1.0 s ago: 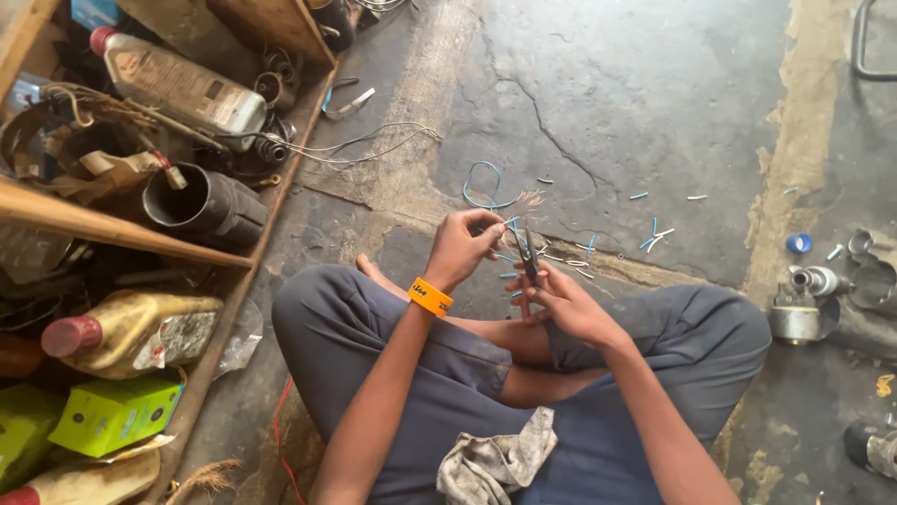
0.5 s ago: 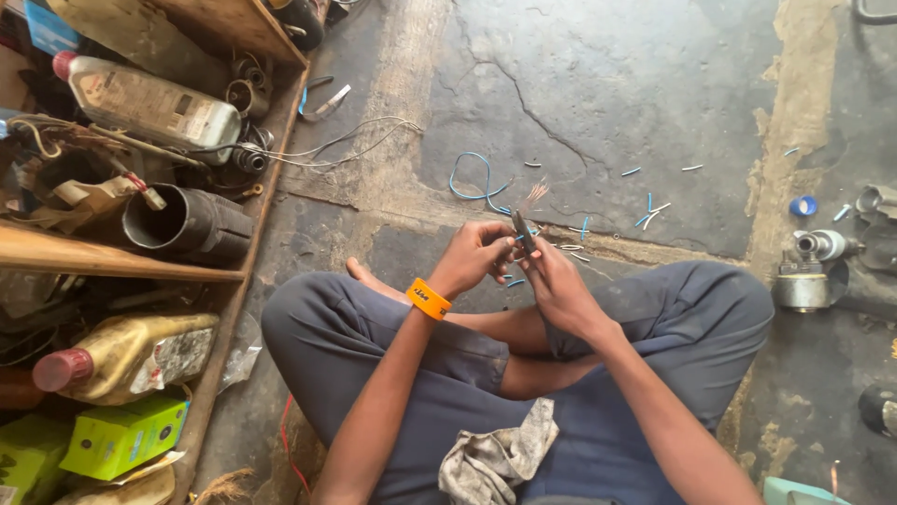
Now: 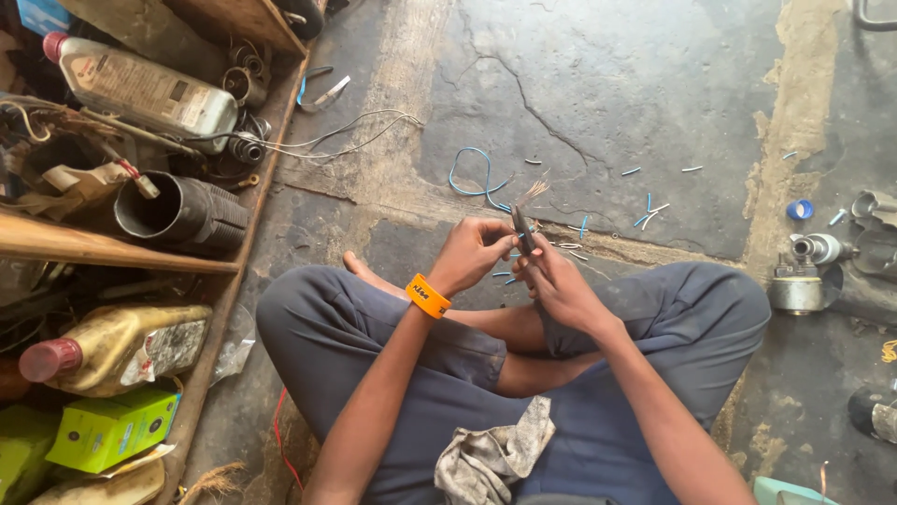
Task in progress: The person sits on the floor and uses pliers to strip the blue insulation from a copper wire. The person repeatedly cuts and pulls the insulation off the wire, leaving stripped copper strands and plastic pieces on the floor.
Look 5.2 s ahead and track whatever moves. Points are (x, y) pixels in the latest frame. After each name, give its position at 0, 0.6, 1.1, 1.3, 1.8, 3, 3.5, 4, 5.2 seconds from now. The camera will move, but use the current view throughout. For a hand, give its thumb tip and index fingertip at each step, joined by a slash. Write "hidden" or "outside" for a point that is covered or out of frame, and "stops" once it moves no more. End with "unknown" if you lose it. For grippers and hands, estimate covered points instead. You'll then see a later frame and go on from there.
red-handled pliers: (528, 241) (567, 241) (544, 250) (522, 245) (524, 241) (528, 238) (528, 248) (574, 229) (560, 231)
blue insulated copper wire: (486, 189) (490, 183) (481, 191) (479, 189) (483, 190) (484, 193) (493, 203) (497, 205) (478, 209)
left hand: (515, 239)/(518, 240) (479, 195)/(486, 196) (479, 199)/(486, 202) (490, 209)/(498, 216) (512, 230)/(516, 239) (520, 234)/(525, 245) (520, 240)/(518, 242) (542, 243)/(542, 259) (557, 231)/(545, 220)
right hand: (524, 264)/(516, 239) (566, 239)/(557, 234) (541, 279)/(524, 261) (531, 281)/(515, 260) (522, 271)/(521, 258) (526, 271)/(525, 257) (528, 277)/(530, 271) (567, 247)/(561, 245) (554, 256)/(551, 256)

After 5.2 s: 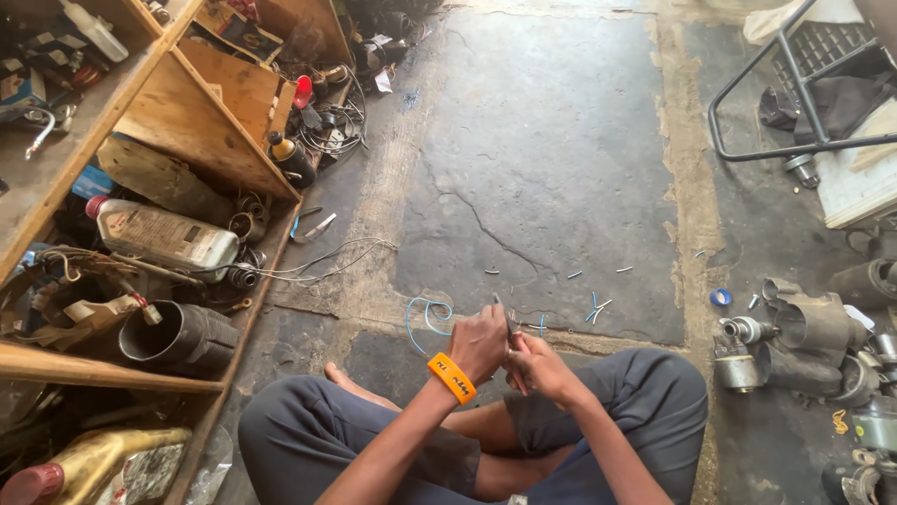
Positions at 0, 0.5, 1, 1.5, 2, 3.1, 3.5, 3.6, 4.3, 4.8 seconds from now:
red-handled pliers: (509, 330) (501, 332) (492, 329) (494, 328) (496, 328) (532, 308) (521, 323) (531, 312) (517, 337) (504, 324)
blue insulated copper wire: (435, 317) (436, 304) (429, 312) (435, 306) (438, 302) (454, 340) (440, 346) (462, 354) (444, 310) (435, 318)
left hand: (507, 330)/(495, 321) (496, 337)/(486, 327) (491, 337)/(473, 338) (493, 334)/(472, 340) (493, 334)/(472, 348) (420, 358)/(415, 350) (510, 332)/(505, 321) (502, 343)/(504, 355) (507, 320)/(499, 284) (501, 322)/(491, 319)
right hand: (508, 353)/(505, 353) (498, 357)/(499, 361) (494, 354)/(490, 351) (495, 352)/(494, 351) (495, 351)/(492, 349) (523, 327)/(519, 320) (523, 340)/(518, 336) (526, 337)/(519, 332) (510, 341)/(496, 334) (504, 343)/(510, 349)

